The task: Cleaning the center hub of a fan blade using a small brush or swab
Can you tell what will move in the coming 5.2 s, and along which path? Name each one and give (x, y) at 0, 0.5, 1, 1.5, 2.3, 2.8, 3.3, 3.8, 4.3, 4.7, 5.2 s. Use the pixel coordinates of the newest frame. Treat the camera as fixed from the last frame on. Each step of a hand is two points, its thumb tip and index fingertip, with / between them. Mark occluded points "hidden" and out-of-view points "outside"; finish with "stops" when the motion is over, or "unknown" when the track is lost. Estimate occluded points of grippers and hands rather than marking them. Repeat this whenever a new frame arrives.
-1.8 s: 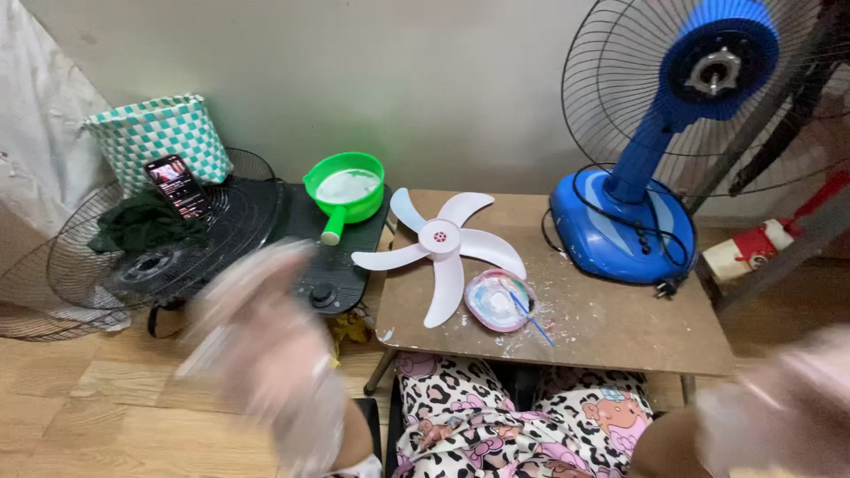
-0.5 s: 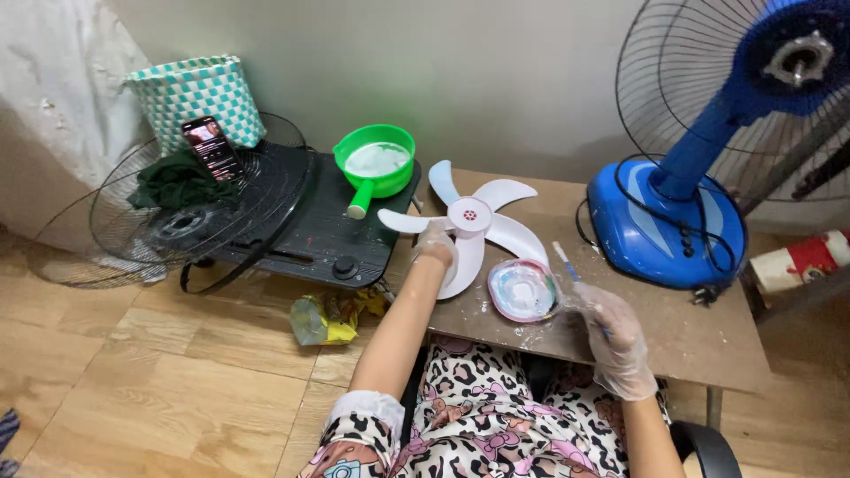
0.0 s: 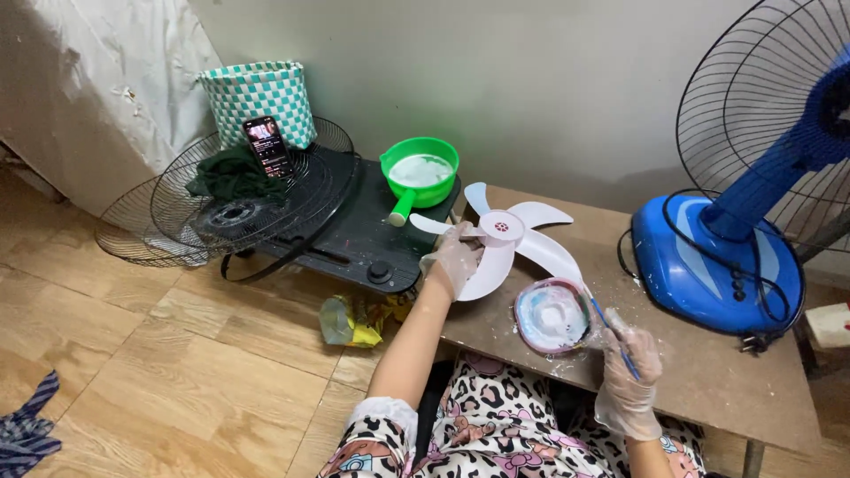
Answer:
white five-blade fan propeller: (501, 227) (497, 222) (529, 218) (513, 213) (527, 235) (545, 248) (566, 273) (580, 287) (591, 293) (602, 296) (583, 291)
thin blue-handled brush: (612, 331) (611, 310) (612, 327) (679, 339) (681, 354) (715, 343) (706, 343) (683, 377) (677, 381) (643, 374) (673, 406)
small pink dish of paste: (552, 316) (553, 309) (564, 311) (627, 335) (639, 323) stops
left hand: (461, 221)/(475, 226) (472, 225)/(484, 231) (479, 219)/(511, 229) (459, 225)/(478, 204) (470, 250)/(480, 238) (507, 260)/(514, 254) (510, 287)/(544, 284) (513, 297)/(538, 290) (509, 307)/(523, 305) (540, 315)/(562, 304) (511, 307)/(531, 305)
right hand: (608, 331)/(613, 320) (584, 323)/(594, 308) (591, 315)/(598, 312) (658, 340)/(662, 332) (672, 349)/(663, 346) (720, 329)/(713, 329) (693, 335)/(706, 330) (658, 369)/(660, 362) (633, 364)/(637, 349) (606, 355)/(612, 336) (624, 375)/(646, 372)

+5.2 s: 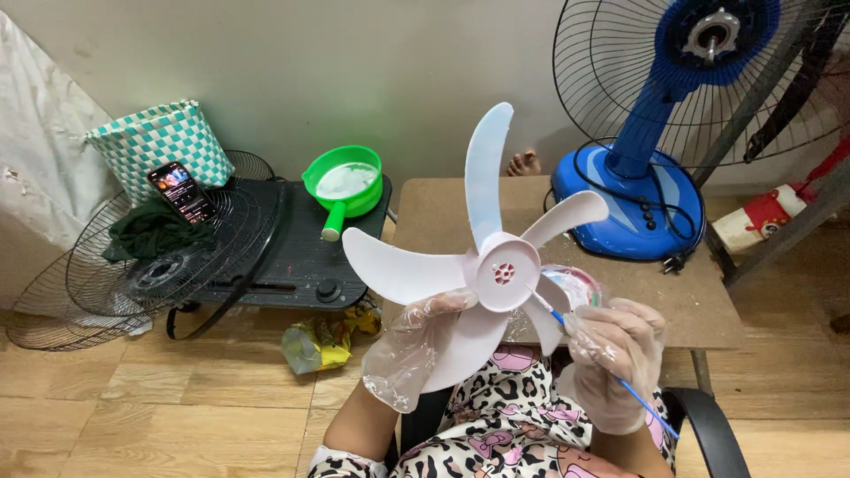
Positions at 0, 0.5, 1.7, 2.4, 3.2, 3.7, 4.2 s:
thin blue-handled brush: (602, 361) (601, 343) (561, 345) (568, 324) (551, 332) (545, 334) (554, 333)
left hand: (454, 302)/(473, 295) (442, 304)/(463, 299) (436, 295)/(453, 285) unknown
right hand: (564, 340)/(580, 333) (573, 337)/(572, 325) (532, 334)/(534, 322) (554, 321)/(581, 316) (513, 308)/(532, 327) (534, 325)/(533, 329) (536, 320)/(547, 328)

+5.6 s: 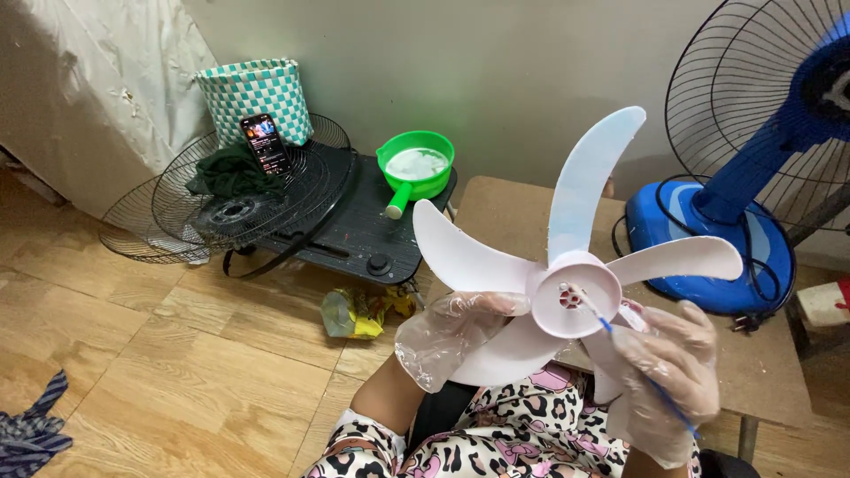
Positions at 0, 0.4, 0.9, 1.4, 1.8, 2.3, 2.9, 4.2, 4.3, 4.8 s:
thin blue-handled brush: (635, 360) (623, 359) (643, 361) (652, 360) (659, 359) (647, 369) (636, 368) (617, 355) stops
left hand: (432, 297)/(450, 292) (431, 298)/(450, 293) (427, 295)/(447, 291) (424, 299)/(444, 293) (476, 302)/(505, 295) (515, 322)/(543, 319) unknown
right hand: (603, 344)/(620, 349) (590, 340)/(606, 348) (617, 354)/(644, 354) (621, 333)/(649, 338) (646, 355)/(663, 347) (619, 356)/(638, 354) (629, 380)/(631, 364) (592, 344)/(599, 344) (592, 347)/(608, 345) (583, 348)/(607, 349)

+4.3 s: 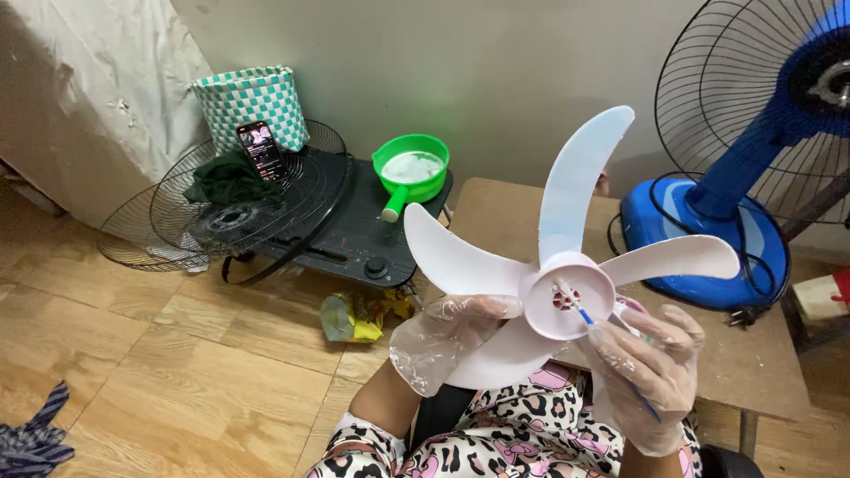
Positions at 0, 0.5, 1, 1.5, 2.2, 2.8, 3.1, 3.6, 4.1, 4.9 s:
thin blue-handled brush: (608, 348) (606, 348) (628, 350) (629, 355) (615, 351) (613, 352) (632, 360) (632, 359) (633, 357) (644, 364)
right hand: (582, 343)/(597, 341) (574, 345)/(597, 344) (612, 342)/(616, 336) (607, 362)/(614, 351) (601, 358)/(601, 339) (599, 355)/(601, 340) (625, 363)/(617, 355) (611, 345)/(616, 353) (616, 364)/(619, 347) (628, 354)/(623, 352)

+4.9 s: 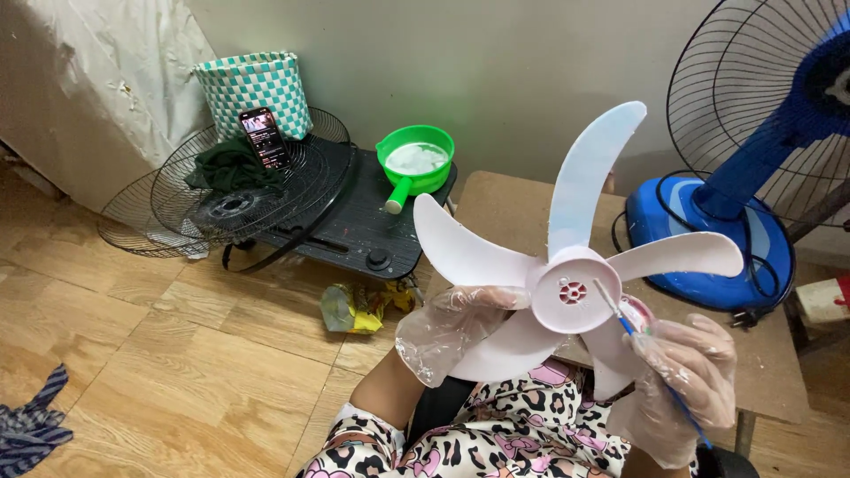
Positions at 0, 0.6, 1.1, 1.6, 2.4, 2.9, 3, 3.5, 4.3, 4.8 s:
thin blue-handled brush: (653, 364) (639, 352) (633, 351) (640, 368) (634, 367) (664, 359) (668, 360) (660, 355) (666, 383) (649, 371)
right hand: (637, 353)/(632, 351) (620, 342)/(624, 345) (617, 349)/(619, 347) (623, 364)/(627, 356) (605, 361)/(624, 361) (658, 360)/(653, 337) (662, 362)/(654, 338) (655, 348)/(650, 330) (659, 374)/(653, 366) (641, 365)/(638, 358)

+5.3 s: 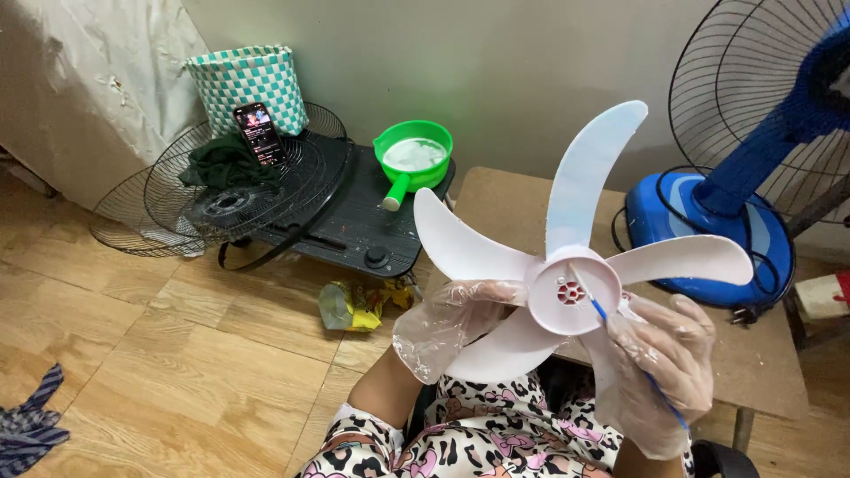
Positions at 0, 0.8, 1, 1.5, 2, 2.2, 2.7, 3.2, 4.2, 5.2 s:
white five-blade fan propeller: (571, 292) (574, 297) (570, 287) (554, 264) (564, 277) (561, 283) (564, 287) (571, 293) (554, 260) (548, 250)
thin blue-handled brush: (627, 347) (638, 348) (650, 354) (635, 309) (667, 349) (688, 359) (643, 349) (631, 362) (682, 352) (618, 370)
left hand: (507, 294)/(522, 292) (510, 297)/(526, 291) (508, 290)/(524, 284) (493, 262)/(518, 259) (502, 274)/(521, 274) (505, 270)/(531, 273) (504, 277)/(523, 279) (512, 285)/(534, 285) (497, 276)/(524, 274) (499, 259)/(530, 240)
right hand: (615, 348)/(615, 340) (626, 345)/(632, 341) (642, 353)/(645, 356) (623, 310)/(631, 310) (655, 341)/(664, 333) (659, 336)/(669, 330) (627, 344)/(634, 331) (609, 358)/(603, 334) (654, 341)/(683, 338) (592, 352)/(583, 338)

